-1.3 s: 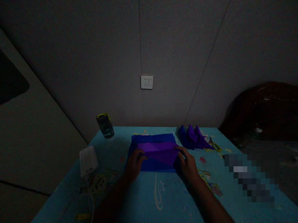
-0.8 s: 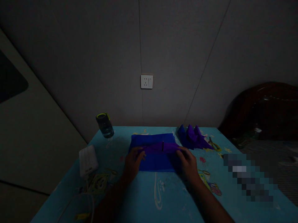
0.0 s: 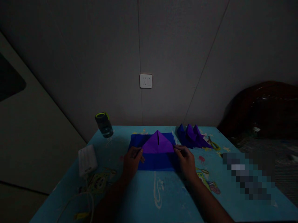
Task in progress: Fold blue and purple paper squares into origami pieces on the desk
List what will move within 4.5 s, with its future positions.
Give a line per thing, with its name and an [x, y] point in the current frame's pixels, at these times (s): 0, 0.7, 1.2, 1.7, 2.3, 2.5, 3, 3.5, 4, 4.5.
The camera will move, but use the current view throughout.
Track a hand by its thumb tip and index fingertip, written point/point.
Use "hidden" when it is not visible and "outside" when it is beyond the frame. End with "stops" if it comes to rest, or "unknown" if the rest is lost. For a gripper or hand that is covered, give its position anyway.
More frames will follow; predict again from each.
purple origami paper: [158, 144] [157, 145] [159, 143] [156, 142] [153, 149] [152, 150] [150, 153] [153, 156] [155, 157] [157, 162]
left hand: [143, 149]/[141, 150] [143, 151]/[142, 149] [151, 158]/[152, 152] [155, 163]/[161, 153] [148, 151]/[149, 149] [149, 152]/[150, 152] [146, 151]/[145, 147] [149, 154]/[152, 151] [150, 155]/[153, 151] [154, 160]/[157, 155]
right hand: [175, 149]/[175, 148] [174, 152]/[171, 147] [168, 156]/[166, 152] [161, 156]/[160, 150] [164, 154]/[160, 150] [163, 156]/[163, 147] [159, 166]/[154, 157] [160, 170]/[156, 162] [161, 171]/[159, 163] [166, 162]/[163, 155]

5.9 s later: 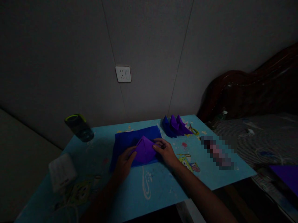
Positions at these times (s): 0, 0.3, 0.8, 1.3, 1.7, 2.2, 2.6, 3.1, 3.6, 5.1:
purple origami paper: [145, 151] [145, 153] [145, 151] [145, 145] [144, 144] [141, 148] [145, 149] [146, 149] [146, 150] [141, 150]
left hand: [136, 152]/[137, 147] [137, 154]/[141, 151] [136, 150]/[135, 146] [135, 152]/[135, 153] [136, 153]/[136, 149] [137, 152]/[134, 144] [138, 154]/[136, 143] [142, 160]/[143, 145] [142, 159]/[144, 146] [141, 156]/[135, 142]
right hand: [153, 146]/[153, 141] [152, 146]/[153, 142] [154, 144]/[153, 149] [155, 144]/[153, 144] [155, 144]/[153, 143] [152, 147]/[153, 141] [148, 153]/[147, 141] [148, 153]/[148, 141] [146, 156]/[147, 140] [145, 155]/[146, 151]

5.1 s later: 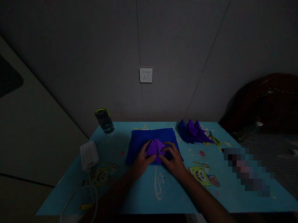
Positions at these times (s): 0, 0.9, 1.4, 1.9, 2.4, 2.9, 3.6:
purple origami paper: [156, 149] [160, 159] [161, 157] [154, 148] [154, 155] [153, 157] [147, 153]
left hand: [156, 155]/[151, 141] [158, 162]/[159, 157] [153, 154]/[154, 149] [145, 145]/[143, 143] [152, 155]/[151, 154] [157, 154]/[159, 151] [149, 148]/[154, 146]
right hand: [160, 155]/[162, 152] [159, 161]/[159, 157] [169, 152]/[168, 152] [167, 148]/[167, 149] [159, 160]/[157, 157] [156, 156]/[154, 156] [154, 157]/[152, 165]

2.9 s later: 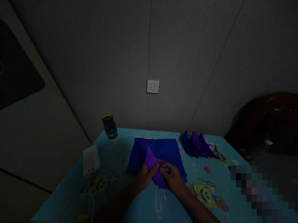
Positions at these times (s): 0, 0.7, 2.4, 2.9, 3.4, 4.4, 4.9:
purple origami paper: [155, 168] [150, 163] [155, 163] [155, 164] [158, 160] [232, 189] [231, 189]
left hand: [159, 165]/[162, 162] [152, 158]/[157, 157] [153, 161]/[151, 149] [152, 159]/[150, 152] unknown
right hand: [159, 168]/[156, 168] [157, 169]/[153, 177] [159, 162]/[157, 157] [160, 162]/[158, 156] [160, 184]/[160, 185] [253, 217]/[250, 212] [258, 220]/[264, 215]

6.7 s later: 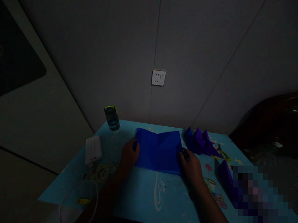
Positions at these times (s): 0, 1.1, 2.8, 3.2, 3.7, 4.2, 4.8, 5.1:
dark blue paper sheet: [158, 151] [154, 156] [154, 143] [157, 146] [157, 153] [157, 160] [160, 158] [158, 161]
left hand: [138, 143]/[138, 140] [150, 148]/[152, 146] [152, 153]/[153, 149] [158, 164]/[160, 158] unknown
right hand: [181, 153]/[181, 149] [158, 174]/[153, 164] [167, 163]/[164, 158] [165, 158]/[166, 153] [176, 156]/[174, 148] [178, 151]/[171, 148] [171, 155]/[172, 148] [169, 159]/[167, 151]

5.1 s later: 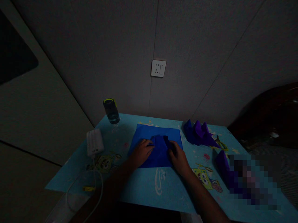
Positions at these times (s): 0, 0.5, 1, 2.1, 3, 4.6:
dark blue paper sheet: [158, 152] [158, 153] [157, 153] [154, 155] [156, 155] [162, 142]
right hand: [169, 150]/[167, 142] [166, 147]/[168, 140] [166, 149]/[162, 143] [160, 162]/[158, 154] [165, 153]/[166, 144] [182, 141]/[180, 138]

